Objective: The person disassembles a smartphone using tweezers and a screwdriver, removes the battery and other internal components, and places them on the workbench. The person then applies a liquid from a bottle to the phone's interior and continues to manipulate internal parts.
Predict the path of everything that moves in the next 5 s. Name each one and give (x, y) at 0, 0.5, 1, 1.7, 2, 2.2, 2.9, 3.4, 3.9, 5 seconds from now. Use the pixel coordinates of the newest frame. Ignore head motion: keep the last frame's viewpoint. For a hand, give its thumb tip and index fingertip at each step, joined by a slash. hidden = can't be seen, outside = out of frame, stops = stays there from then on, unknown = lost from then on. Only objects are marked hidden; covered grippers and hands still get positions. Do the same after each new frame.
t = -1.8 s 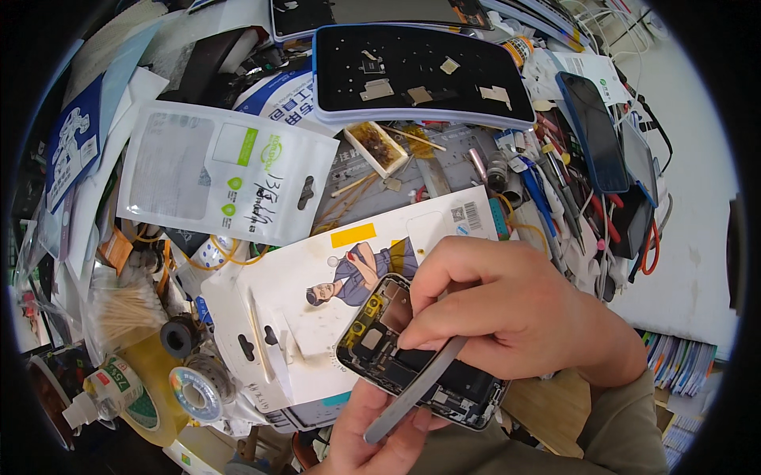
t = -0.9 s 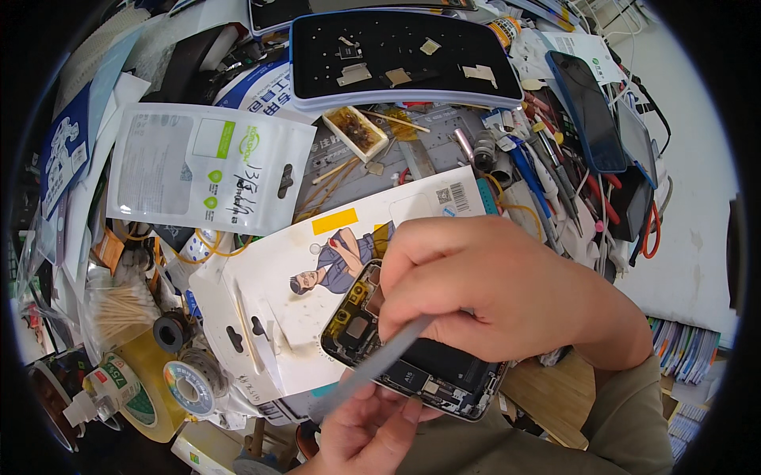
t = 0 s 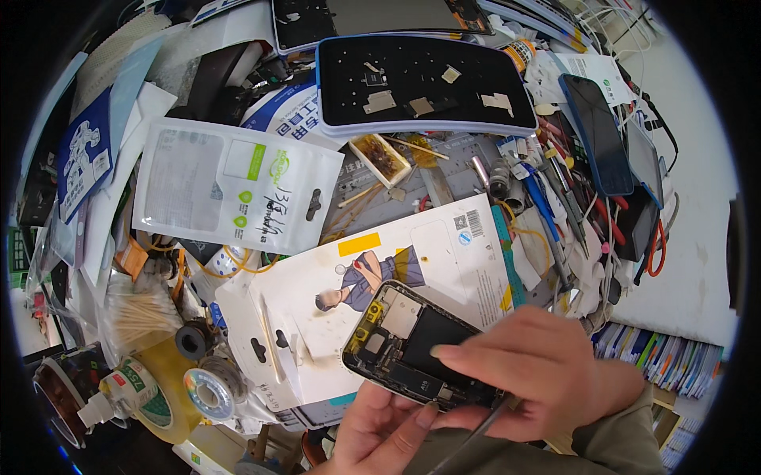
metal tweezers: (476, 433) (481, 448) (483, 447) (468, 434) (459, 431) (454, 430) (440, 417) (436, 418) (452, 442) (469, 444)
left hand: (415, 411)/(411, 352) (411, 410)/(401, 354) (410, 407)/(398, 356) (422, 406)/(413, 347) (424, 409)/(410, 347) (424, 404)/(417, 347) (420, 402)/(411, 351) (419, 404)/(409, 354) (421, 403)/(407, 346) (427, 407)/(421, 370)
right hand: (462, 394)/(440, 349) (452, 408)/(460, 382) (449, 408)/(461, 381) (453, 383)/(422, 359) (451, 372)/(424, 356) (451, 368)/(422, 357) (450, 352)/(426, 355) (450, 357)/(426, 357) (441, 392)/(423, 382) (461, 403)/(426, 391)

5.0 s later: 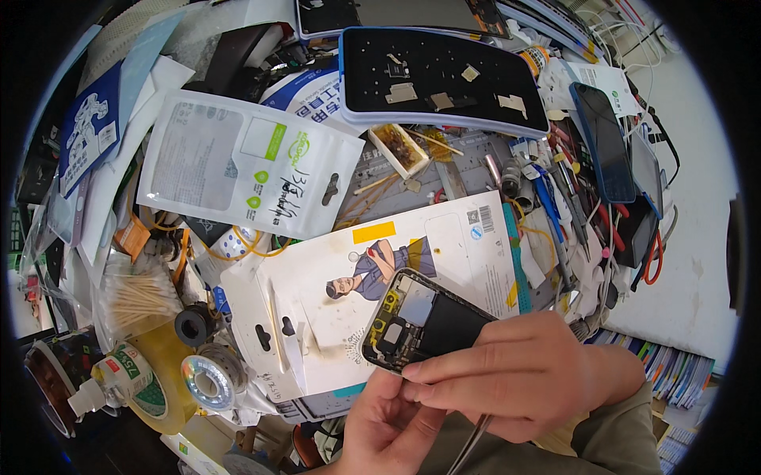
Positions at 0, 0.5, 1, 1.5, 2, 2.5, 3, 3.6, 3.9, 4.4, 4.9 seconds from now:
opened smartphone chassis: (438, 332) (435, 336) (437, 335) (436, 336) (437, 335) (437, 334) (439, 334) (439, 333) (430, 333) (439, 382) (419, 355)
phone logic board: hidden (419, 365) (426, 365) (428, 362) (429, 364) (433, 364) (437, 367) (442, 367) (439, 357) (472, 290) (497, 229)
metal tweezers: (476, 437) (476, 348) (487, 326) (478, 326) (482, 407) (495, 421) (500, 429) (527, 434) (528, 433) (436, 399) (591, 216)
left hand: (430, 401)/(426, 363) (431, 396)/(432, 348) (429, 393)/(426, 342) (428, 393)/(420, 338) (418, 399)/(409, 361) (419, 384)/(413, 359) (421, 385)/(419, 363) (421, 378)/(416, 350) (426, 394)/(417, 342) (398, 405)/(423, 370) (387, 399)/(389, 360)
right hand: (467, 396)/(435, 383) (470, 386)/(431, 372) (479, 373)/(438, 363) (472, 369)/(442, 334) (475, 396)/(474, 367) (475, 398)/(482, 366) (473, 396)/(487, 372) (476, 400)/(495, 374) (470, 387)/(488, 362) (484, 378)/(492, 359) (536, 250)/(538, 217)

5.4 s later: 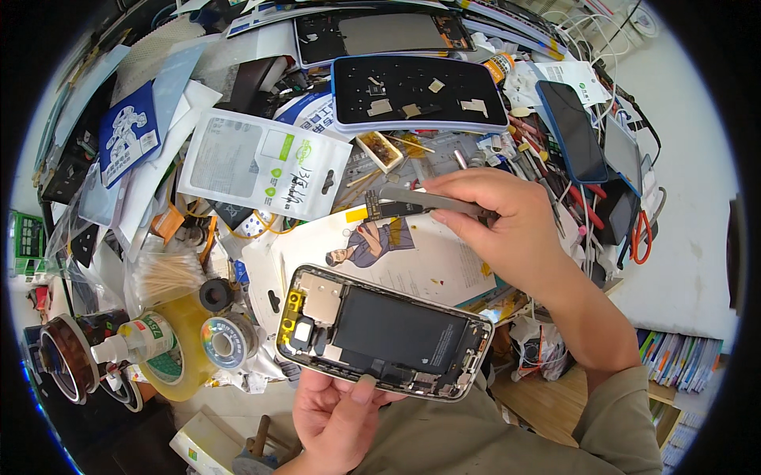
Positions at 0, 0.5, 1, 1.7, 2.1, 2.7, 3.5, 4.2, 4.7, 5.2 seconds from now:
opened smartphone chassis: (384, 332) (391, 335) (428, 348) (424, 327) (417, 331) (406, 338) (382, 323) (405, 319) (411, 316) (413, 314)
metal tweezers: (442, 203) (536, 309) (582, 333) (556, 300) (560, 283) (519, 304) hidden hidden hidden hidden
gray precision screwdriver with gold cap: (542, 184) (542, 184) (542, 184) (542, 184) (542, 184) (542, 184) (553, 178) (627, 201) (417, 403) (409, 395)
left hand: (355, 385)/(345, 336) (345, 377)/(347, 320) (338, 331)/(450, 331) (408, 383)/(319, 287) (380, 384)/(320, 285) (400, 431)/(316, 299) (384, 389)/(307, 307) (404, 387)/(331, 309) (411, 390)/(339, 314) (411, 393)/(339, 316)
right hand: (448, 215)/(437, 189) (482, 359)/(453, 330) (542, 348)/(520, 325) (516, 319)/(496, 288) (520, 327)/(489, 300) (508, 311)/(478, 294) (546, 175)/(547, 163) (665, 205)/(667, 169) (420, 414)/(426, 405) (419, 412)/(410, 404)

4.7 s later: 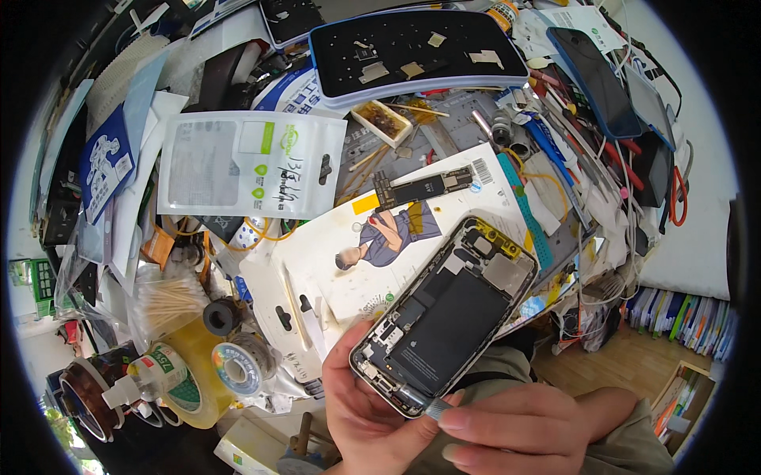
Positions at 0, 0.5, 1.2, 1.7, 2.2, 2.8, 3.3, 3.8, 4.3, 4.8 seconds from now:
gray precision screwdriver with gold cap: (458, 422) (449, 410) (444, 406) (453, 406) (451, 411) (450, 406) (454, 407) (457, 402) (452, 400) (454, 396)
right hand: (461, 434)/(468, 430) (460, 428)/(449, 425) (437, 428)/(428, 415) (465, 401)/(418, 399) (460, 402)/(448, 399) (454, 418)/(456, 406) (456, 413)/(454, 387) (455, 401)/(445, 384) (453, 411)/(459, 378) (454, 394)/(453, 359)

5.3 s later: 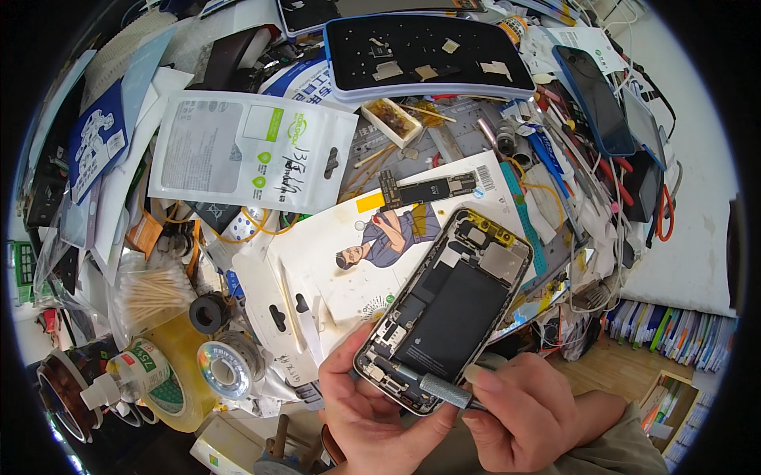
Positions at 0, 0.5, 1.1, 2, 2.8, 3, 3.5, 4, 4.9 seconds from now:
opened smartphone chassis: (445, 311) (440, 311) (441, 311) (441, 313) (442, 313) (439, 313) (445, 380) (423, 434) outside
gray precision screwdriver with gold cap: (458, 397) (568, 303) outside outside outside outside (663, 168) (635, 267) (632, 350)
left hand: (446, 403)/(356, 324) (454, 386)/(367, 319) (458, 385)/(374, 318) (456, 391)/(375, 320) (450, 385)/(368, 318) (450, 383)/(366, 315) (439, 460)/(356, 325) (298, 371)/(380, 304) (305, 383)/(432, 338)
right hand: (471, 408)/(472, 370) (590, 316)/(591, 242) outside (364, 13)/(371, 8) (366, 11)/(368, 24) outside/(380, 1) (666, 115)/(621, 104) (669, 205)/(618, 243) (692, 331)/(695, 281)

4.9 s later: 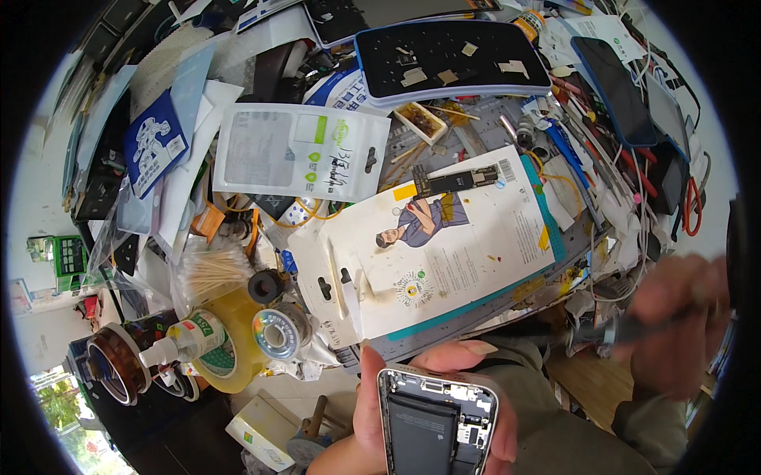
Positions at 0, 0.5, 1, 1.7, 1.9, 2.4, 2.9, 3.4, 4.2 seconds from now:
opened smartphone chassis: (438, 433) (447, 431) (443, 423) (446, 354) (449, 351) (467, 352) (474, 350) (494, 357) (495, 353)
gray precision screwdriver with gold cap: (630, 334) (508, 415) (652, 330) (601, 146) (602, 170) hidden hidden hidden hidden
gray precision screwdriver: hidden hidden hidden (577, 140) (577, 140) (581, 147) (672, 196) (558, 349) (551, 351)
left hand: (344, 344)/(451, 307) (356, 354)/(444, 353) (352, 344)/(451, 310) (347, 303)/(435, 258) (354, 299)/(441, 256) (377, 299)/(466, 260) (382, 290)/(460, 246) (404, 299)/(483, 250) (412, 303)/(465, 247)
right hand: (691, 322)/(696, 271) (504, 463)/(593, 446) (666, 332)/(644, 314) (611, 188)/(604, 165) (601, 179)/(600, 159) (583, 157)/(584, 154) (650, 208)/(675, 172) (576, 355)/(578, 360) (550, 345)/(531, 342)

